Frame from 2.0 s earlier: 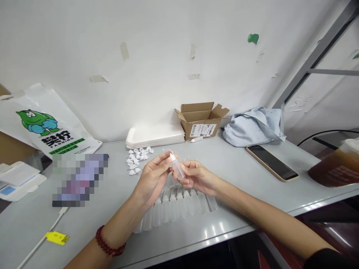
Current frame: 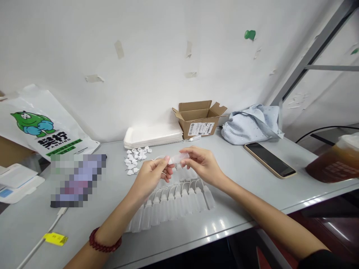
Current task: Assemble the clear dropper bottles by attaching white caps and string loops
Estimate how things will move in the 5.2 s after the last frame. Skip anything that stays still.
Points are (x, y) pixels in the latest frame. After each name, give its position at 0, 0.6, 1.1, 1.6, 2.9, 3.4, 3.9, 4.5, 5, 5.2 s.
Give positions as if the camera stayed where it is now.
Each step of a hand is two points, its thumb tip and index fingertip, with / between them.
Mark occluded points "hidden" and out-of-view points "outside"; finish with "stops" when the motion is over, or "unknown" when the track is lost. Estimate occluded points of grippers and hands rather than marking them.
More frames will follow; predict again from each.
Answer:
clear dropper bottle: (179, 158) (179, 161) (178, 161) (177, 164) (196, 143) stops
white bottle cap: (169, 161) (172, 163) (171, 165) (171, 168) (191, 144) stops
clear dropper bottle: (192, 173) (192, 173) (192, 173) (192, 173) (192, 173) (192, 173) (193, 170) (192, 152) (182, 165) (178, 163)
white bottle cap: hidden hidden hidden (129, 172) hidden (141, 157) (149, 158) (162, 161) (167, 161) (166, 162)
left hand: (172, 157)/(173, 172) (176, 166)/(176, 164) (175, 163)/(174, 178) (177, 170)/(176, 171) unknown
right hand: (181, 161)/(179, 155) (183, 157)/(182, 160) (184, 159)/(181, 160) (183, 157)/(183, 163) (198, 145)/(197, 141) (203, 140)/(200, 138) (194, 169)/(205, 169) (193, 157)/(202, 160) (177, 169)/(181, 166) (178, 168)/(182, 165)

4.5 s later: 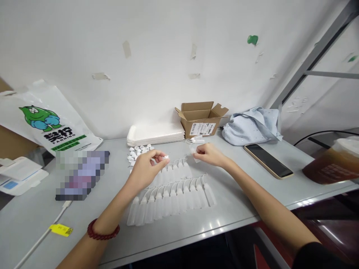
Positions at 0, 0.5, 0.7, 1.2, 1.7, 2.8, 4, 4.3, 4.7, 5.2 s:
clear dropper bottle: (194, 151) (183, 163) (180, 161) (182, 162) (181, 163) (183, 163) (181, 163) (182, 161) (194, 143) (199, 142)
white bottle cap: (166, 158) (172, 157) (170, 158) (173, 160) (174, 162) (175, 162) (175, 163) (177, 163) (188, 143) (194, 142)
left hand: (169, 159)/(166, 159) (175, 157)/(173, 157) (174, 157)/(171, 159) (177, 162)/(174, 162) (177, 159)/(175, 172) (177, 160)/(175, 173) (177, 160)/(172, 177) (180, 165)/(175, 177) (162, 156)/(163, 157) (135, 168)/(135, 166)
right hand: (195, 156)/(203, 159) (179, 166)/(183, 163) (180, 165)/(184, 163) (181, 165)/(184, 164) (183, 164)/(184, 165) (181, 165)/(185, 162) (181, 165)/(182, 164) (183, 159)/(184, 163) (191, 145)/(189, 144) (199, 145)/(195, 142)

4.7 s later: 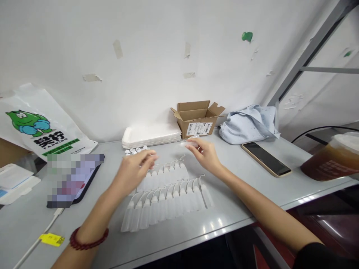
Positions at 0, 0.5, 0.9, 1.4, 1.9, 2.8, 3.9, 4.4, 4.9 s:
clear dropper bottle: (190, 144) (196, 143) (197, 143) (197, 146) stops
white bottle cap: (183, 144) (191, 142) (192, 143) stops
clear dropper bottle: (184, 171) (184, 171) (184, 171) (184, 171) (184, 172) (176, 163) (176, 167) stops
white bottle cap: hidden (129, 167) (133, 173) (135, 167) (136, 169) (165, 163) (167, 166) stops
left hand: (157, 159)/(158, 159) (130, 172)/(131, 170) (127, 180)/(128, 178) (135, 170)/(135, 167) (137, 169)/(136, 171) (170, 163)/(169, 166) (169, 165)/(170, 169) stops
right hand: (187, 146)/(186, 145) (196, 146)/(193, 142) (199, 145)/(194, 144) (195, 149)/(192, 149) (185, 168)/(193, 170) (175, 166)/(178, 162) (172, 173)/(177, 167) stops

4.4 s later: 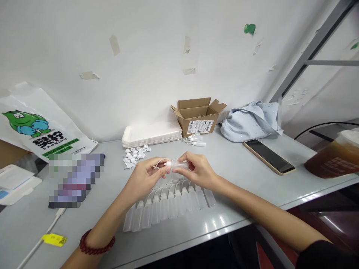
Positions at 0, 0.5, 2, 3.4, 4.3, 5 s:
clear dropper bottle: (179, 165) (178, 165) (177, 162) (198, 139) (200, 144) (201, 147)
white bottle cap: (168, 164) (168, 165) (168, 166) (191, 139) (194, 145) (194, 146)
white bottle cap: hidden hidden hidden hidden (129, 157) (154, 158)
left hand: (171, 164)/(172, 166) (170, 166)/(171, 167) (172, 162)/(173, 178) (134, 160)/(137, 162) (135, 153)/(137, 148) (156, 156)/(157, 154)
right hand: (173, 170)/(180, 165) (174, 172)/(180, 165) (180, 161)/(178, 160) (200, 142)/(199, 139) (203, 146)/(200, 145) (181, 172)/(187, 173)

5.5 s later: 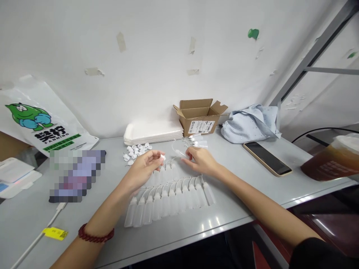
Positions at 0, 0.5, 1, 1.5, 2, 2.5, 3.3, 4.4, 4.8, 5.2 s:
clear dropper bottle: (181, 155) (176, 162) (177, 164) (176, 164) (177, 165) (176, 161) (180, 161) (181, 164) (192, 146) (202, 149)
white bottle cap: (162, 158) (167, 159) (169, 159) (169, 162) (171, 163) (168, 161) (173, 162) (176, 167) (186, 148) (196, 149)
left hand: (165, 157)/(165, 156) (169, 156)/(166, 157) (168, 160)/(165, 152) (169, 157)/(167, 168) (170, 161)/(170, 167) (172, 161)/(172, 167) (172, 166)/(174, 166) (176, 170)/(173, 179) (156, 160)/(159, 157) (129, 159)/(132, 160)
right hand: (183, 159)/(188, 159) (178, 165)/(184, 166) (179, 168)/(186, 168) (181, 166)/(186, 170) (178, 170)/(187, 170) (179, 162)/(182, 166) (183, 157)/(194, 165) (182, 157)/(189, 164) (193, 146)/(196, 147) (206, 151)/(205, 147)

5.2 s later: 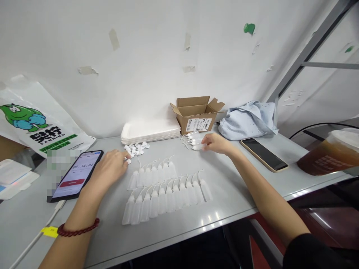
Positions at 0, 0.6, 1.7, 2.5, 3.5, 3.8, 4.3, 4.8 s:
clear dropper bottle: (172, 169) (172, 169) (175, 165) (174, 162) stops
white bottle cap: (128, 161) (128, 163) (154, 158) (165, 160) (167, 162) stops
left hand: (127, 158)/(129, 159) (127, 163)/(130, 164) (155, 161)/(157, 155) (167, 161)/(170, 160) (172, 164)/(171, 165) (169, 159)/(168, 172) (170, 159)/(169, 175) (170, 158)/(169, 175)
right hand: (204, 149)/(203, 145) (204, 148)/(202, 143) (180, 167)/(172, 170) (176, 165)/(177, 167) (177, 157)/(180, 158) (177, 156)/(180, 158) (178, 155)/(180, 158) (177, 157)/(177, 157)

